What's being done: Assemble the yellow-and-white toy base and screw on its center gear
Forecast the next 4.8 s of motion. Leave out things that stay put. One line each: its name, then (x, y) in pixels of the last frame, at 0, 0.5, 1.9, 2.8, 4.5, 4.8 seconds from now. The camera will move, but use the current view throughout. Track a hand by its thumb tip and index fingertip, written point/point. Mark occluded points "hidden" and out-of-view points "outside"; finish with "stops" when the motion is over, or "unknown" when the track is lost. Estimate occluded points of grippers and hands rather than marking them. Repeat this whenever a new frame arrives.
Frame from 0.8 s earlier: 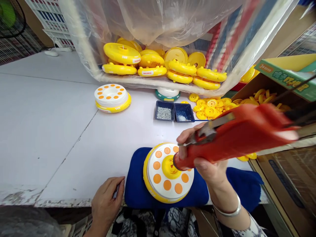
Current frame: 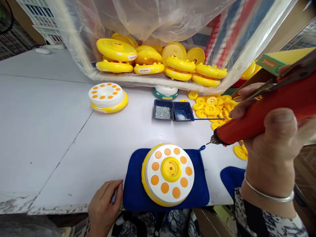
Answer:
red electric screwdriver: (269, 109) hidden (222, 84) (222, 84) (208, 112) (200, 111)

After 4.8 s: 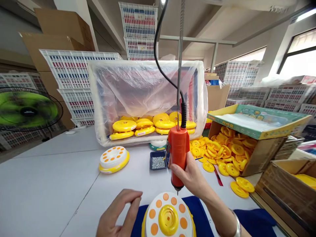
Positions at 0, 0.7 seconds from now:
red electric screwdriver: (178, 156) (171, 158)
right hand: (171, 165)/(173, 157) (163, 172)/(173, 145)

